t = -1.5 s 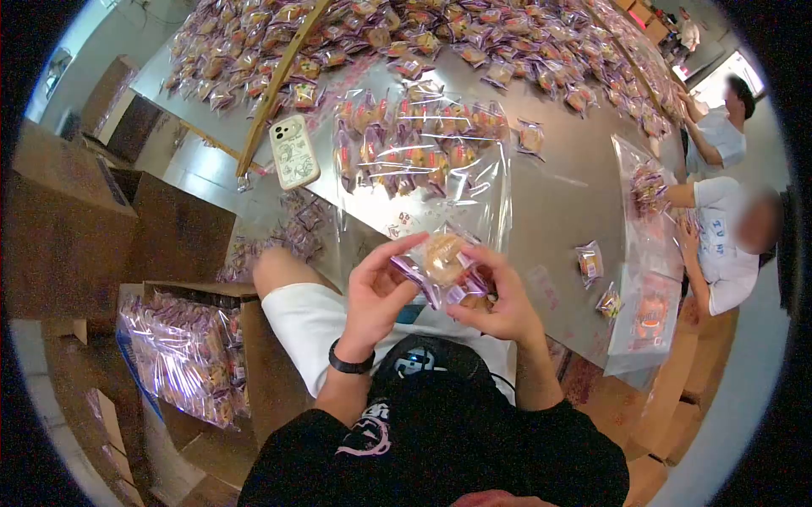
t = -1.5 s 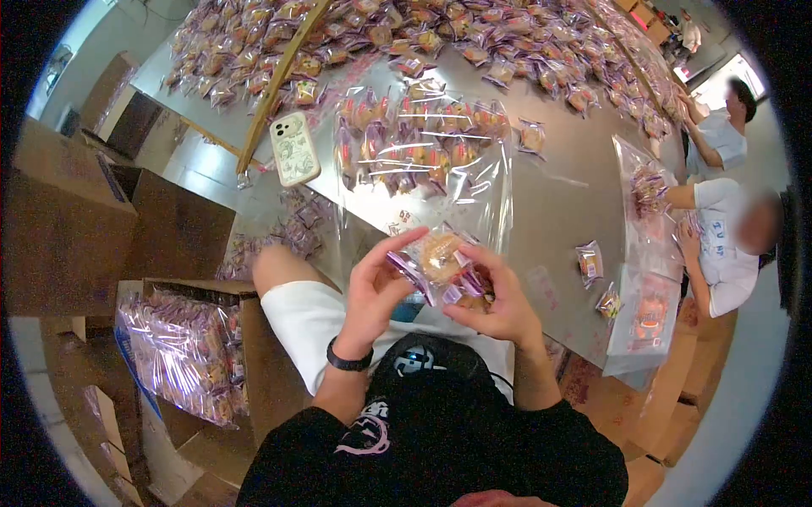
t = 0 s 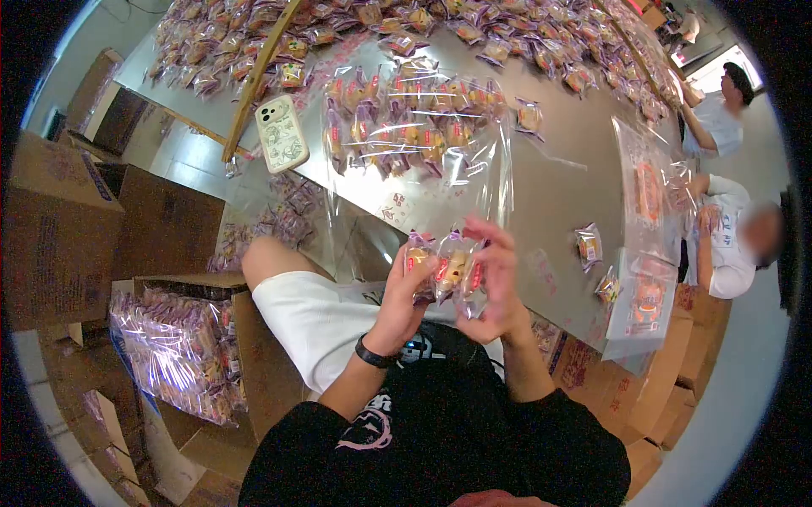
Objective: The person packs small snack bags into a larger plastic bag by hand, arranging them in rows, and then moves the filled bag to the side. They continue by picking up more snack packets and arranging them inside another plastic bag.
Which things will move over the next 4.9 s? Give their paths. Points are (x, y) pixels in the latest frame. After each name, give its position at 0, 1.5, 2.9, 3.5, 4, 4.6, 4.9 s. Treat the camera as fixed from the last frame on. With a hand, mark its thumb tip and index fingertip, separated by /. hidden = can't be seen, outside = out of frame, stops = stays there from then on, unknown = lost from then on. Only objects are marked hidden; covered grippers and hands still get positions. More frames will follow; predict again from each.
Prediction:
small bunch of purple snack packets: (447, 269) (421, 252) (439, 279) (436, 195) (482, 152) (484, 143) (488, 148)
large clear plastic bag with rows of snacks: (419, 152) (419, 152) (408, 153) (409, 154) (416, 143) (419, 137) (423, 135)
left hand: (429, 258)/(429, 235) (411, 256)/(407, 234) (379, 178)/(397, 166) (371, 153)/(388, 133) (442, 167)/(436, 135) (450, 145)/(445, 130) (451, 148)/(433, 131)
right hand: (454, 311)/(477, 248) (436, 284)/(437, 258) (467, 288)/(448, 256) (423, 212)/(429, 182) (489, 155)/(492, 140) (488, 135)/(496, 125) (493, 141)/(508, 136)

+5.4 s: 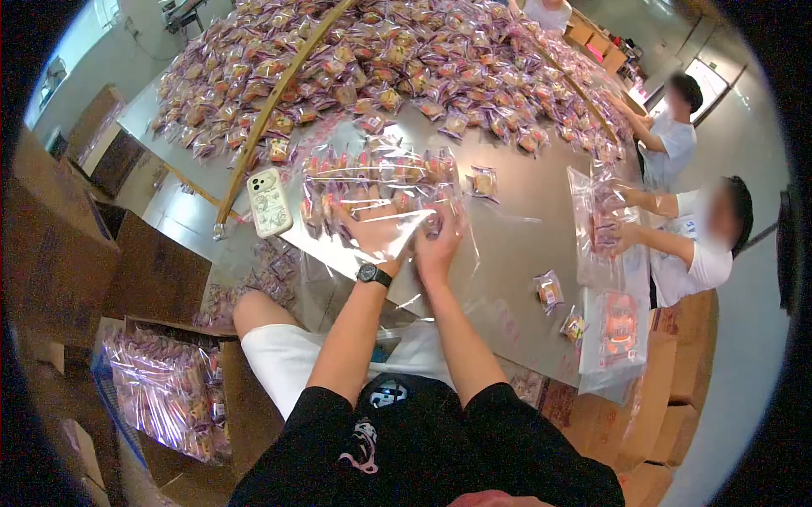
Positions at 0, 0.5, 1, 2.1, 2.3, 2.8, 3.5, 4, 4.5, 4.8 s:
small bunch of purple snack packets: (429, 213) (430, 211) (431, 197) (432, 198) (433, 203) (433, 203) hidden hidden hidden hidden
left hand: (411, 213)/(403, 198) (420, 229)/(417, 195) (427, 204)/(426, 183) (450, 220)/(453, 193) (450, 228)/(447, 207) (451, 221)/(448, 187) (395, 237)/(392, 200) (385, 226)/(375, 184) (382, 225)/(372, 193) (362, 219)/(362, 193)
right hand: (422, 221)/(439, 201) (435, 225)/(449, 195) (445, 217)/(450, 200) (466, 249)/(484, 228) (472, 238)/(473, 231) (470, 259)/(475, 249) (424, 222)/(427, 196) (425, 212)/(424, 194) (391, 219)/(385, 190) (390, 213)/(391, 188)

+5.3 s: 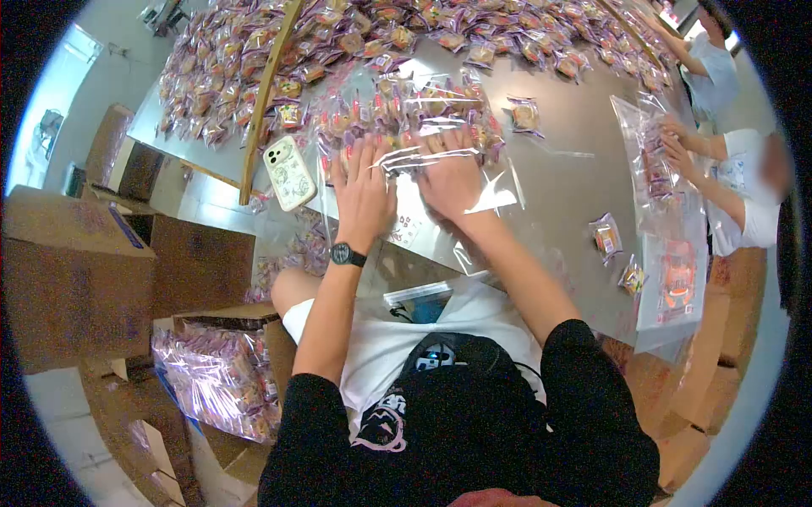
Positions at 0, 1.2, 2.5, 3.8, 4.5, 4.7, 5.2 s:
left hand: (385, 179)/(381, 147) (329, 339)/(323, 324) (306, 263)/(283, 267) (308, 264)/(291, 269) (306, 268)/(290, 275) (304, 269)/(288, 273) (323, 254)/(306, 258)
right hand: (419, 173)/(417, 140) outside (443, 429)/(419, 439) (535, 205)/(541, 180) (529, 85)/(529, 81) (506, 93)/(507, 89) (515, 112)/(518, 106)

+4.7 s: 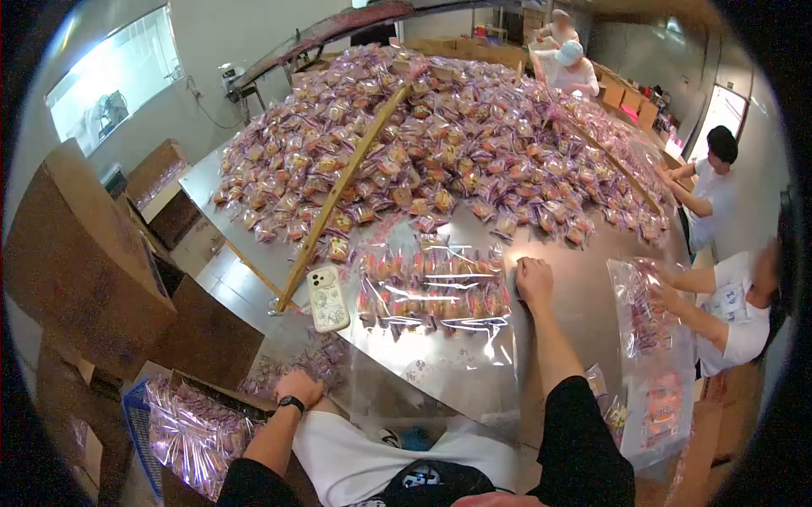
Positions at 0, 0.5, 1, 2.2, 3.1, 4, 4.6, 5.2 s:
large bunch of purple snack packets: hidden hidden hidden hidden hidden (490, 191) (494, 190) (542, 261)
left hand: (320, 382)/(302, 381) (341, 375)/(323, 374) (360, 393)/(343, 386) (373, 375)/(368, 375) (401, 386)/(395, 386) (406, 385)/(400, 385) (416, 386)/(409, 386) (419, 397)/(413, 396)
right hand: (521, 264)/(522, 260) (525, 281)/(529, 276) (521, 288)/(526, 287) (478, 202)/(502, 174) (471, 198)/(503, 165) (469, 197)/(491, 172) (486, 178)/(501, 173) (545, 254)/(544, 250)

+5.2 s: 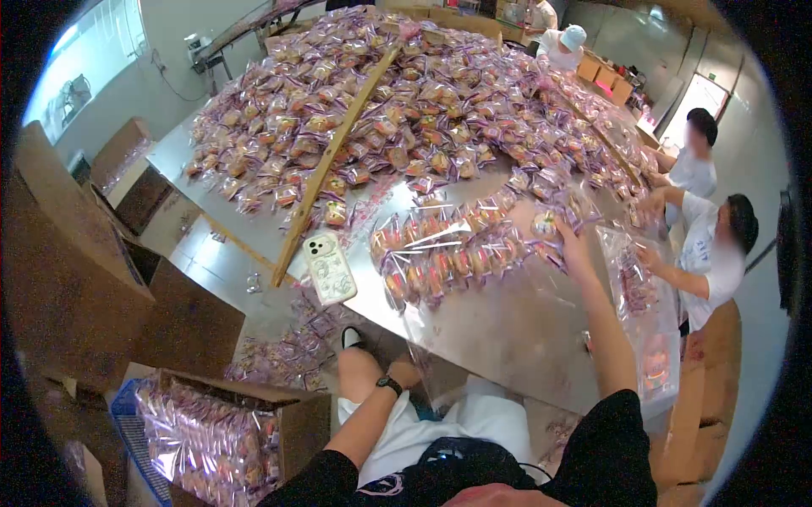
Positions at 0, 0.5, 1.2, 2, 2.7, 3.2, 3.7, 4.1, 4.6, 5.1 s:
large bunch of purple snack packets: (553, 222) (576, 291) (573, 334) (569, 322) (568, 326) (571, 330) (570, 330) (570, 330) (577, 325) (567, 299)
left hand: (425, 365)/(418, 365) (428, 399)/(427, 392) (416, 420)/(411, 420) (421, 426)/(417, 428) (439, 422)/(435, 422) (447, 416)/(444, 416) stops
right hand: (557, 216)/(553, 212) (571, 292)/(564, 288) (575, 329)/(567, 319) (564, 320)/(554, 315) (568, 325)/(563, 317) (569, 331)/(570, 322) (568, 331)/(567, 323) (569, 329)/(571, 323) (579, 313)/(580, 306) (571, 295)/(584, 277)

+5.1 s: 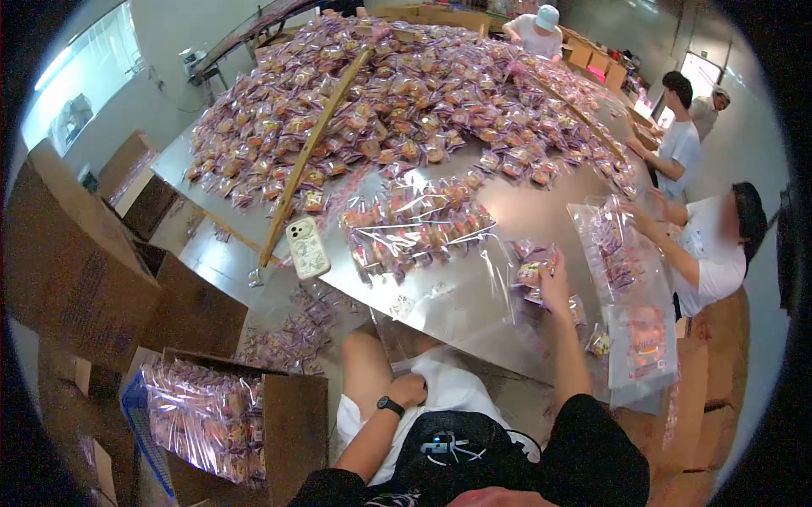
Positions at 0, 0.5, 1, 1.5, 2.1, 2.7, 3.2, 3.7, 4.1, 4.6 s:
large bunch of purple snack packets: (538, 270) (530, 251) (530, 237) (534, 235) (532, 236) (532, 233) (544, 221) (537, 268) (498, 303) (435, 308)
left hand: (422, 389)/(417, 389) (423, 389)/(421, 387) (425, 389)/(422, 387) (425, 385)/(420, 387) (426, 383)/(421, 386) (428, 386)/(424, 387) (426, 383)/(422, 383) (387, 318)/(370, 298) (385, 307)/(377, 278) (382, 305)/(372, 296)
right hand: (541, 266)/(555, 248) (536, 247)/(541, 232) (518, 219)/(530, 214) (512, 221)/(531, 206) (514, 231)/(533, 202) (514, 224)/(532, 202) (541, 210)/(554, 203) (570, 269)/(524, 270) (505, 318)/(480, 311) (439, 321)/(428, 299)

